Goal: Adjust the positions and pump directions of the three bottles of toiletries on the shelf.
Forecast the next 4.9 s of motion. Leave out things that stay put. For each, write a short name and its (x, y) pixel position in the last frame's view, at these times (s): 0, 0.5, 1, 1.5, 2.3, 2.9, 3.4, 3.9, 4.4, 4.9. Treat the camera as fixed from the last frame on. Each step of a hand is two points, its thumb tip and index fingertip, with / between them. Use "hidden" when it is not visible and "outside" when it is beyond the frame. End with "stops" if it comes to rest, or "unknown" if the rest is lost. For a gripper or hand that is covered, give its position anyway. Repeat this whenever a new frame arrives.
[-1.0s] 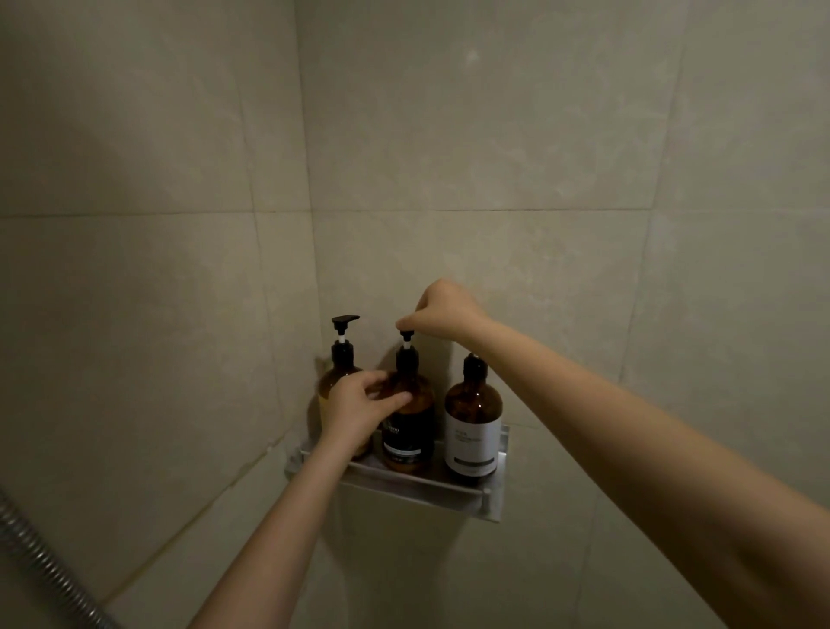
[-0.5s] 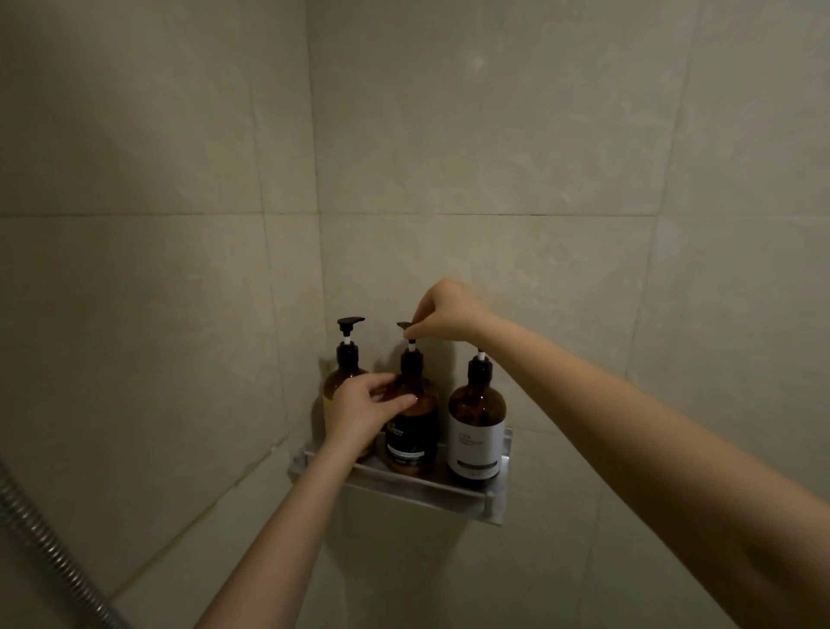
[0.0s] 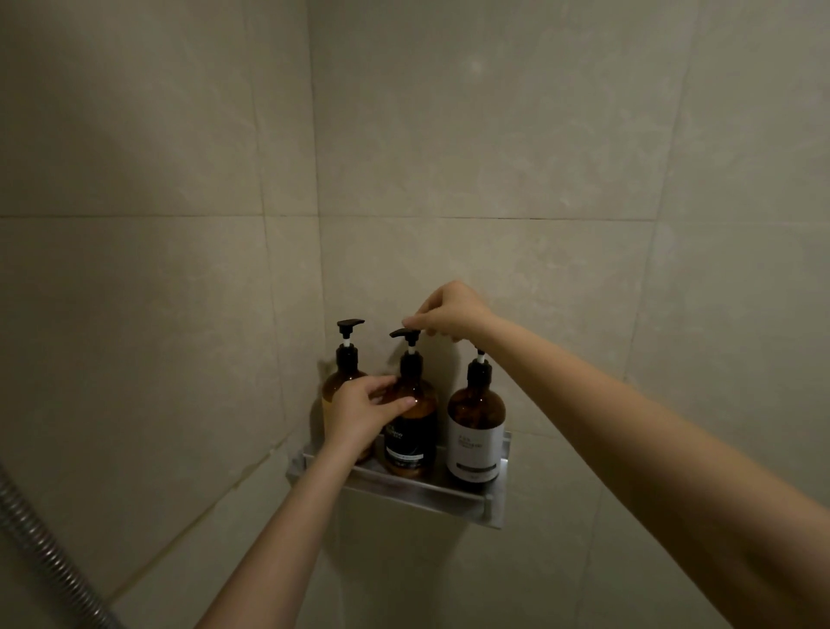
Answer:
pump bottle with yellow label: (341, 393) (341, 393) (341, 393) (348, 401) (347, 406) (346, 405) (347, 406) (349, 405) (353, 413) (358, 411)
left hand: (412, 400)/(393, 373) (412, 402)/(394, 374) (350, 370)/(344, 356) (356, 393)/(343, 378) (357, 395)/(336, 372) (357, 394)/(334, 374) (356, 396)/(331, 372) (326, 382)/(332, 370) (339, 387)/(332, 372) (353, 383)/(343, 365)
right hand: (403, 318)/(415, 322) (408, 323)/(409, 322) (379, 294)/(382, 298) (331, 317)/(345, 317) (335, 322)/(352, 316) (335, 311)/(334, 312) (331, 320)/(333, 325) (432, 248)/(415, 255) (485, 435)/(491, 393) (472, 440)/(484, 397)

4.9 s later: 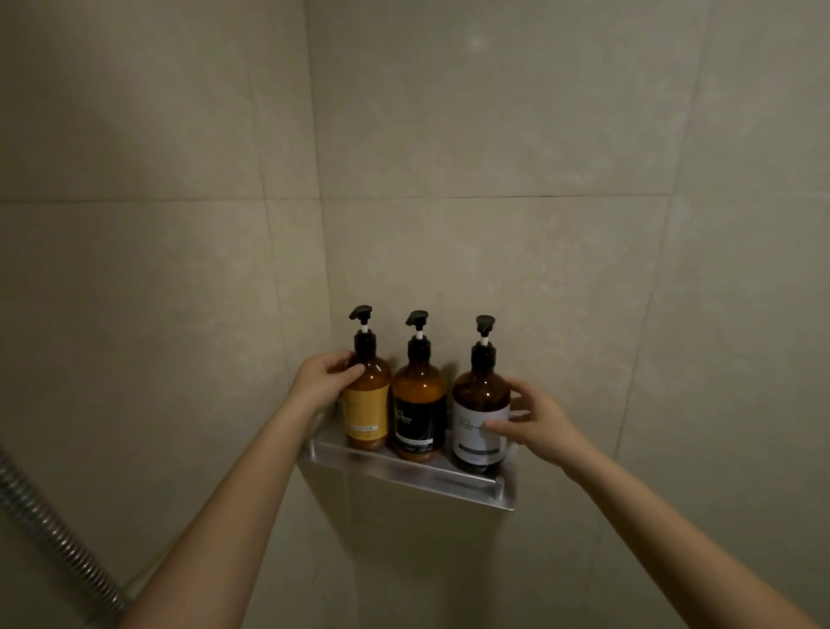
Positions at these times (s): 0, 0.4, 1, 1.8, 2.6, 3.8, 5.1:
left hand: (361, 368)/(350, 351) (366, 374)/(356, 357) (366, 369)/(359, 352) (364, 370)/(347, 349) (426, 397)/(412, 367) (492, 393)/(475, 367) (362, 383)/(346, 362)
right hand: (482, 423)/(493, 380) (480, 422)/(492, 378) (482, 433)/(492, 382) (493, 424)/(498, 368) (409, 312)/(408, 308) (471, 316)/(474, 316) (488, 416)/(497, 373)

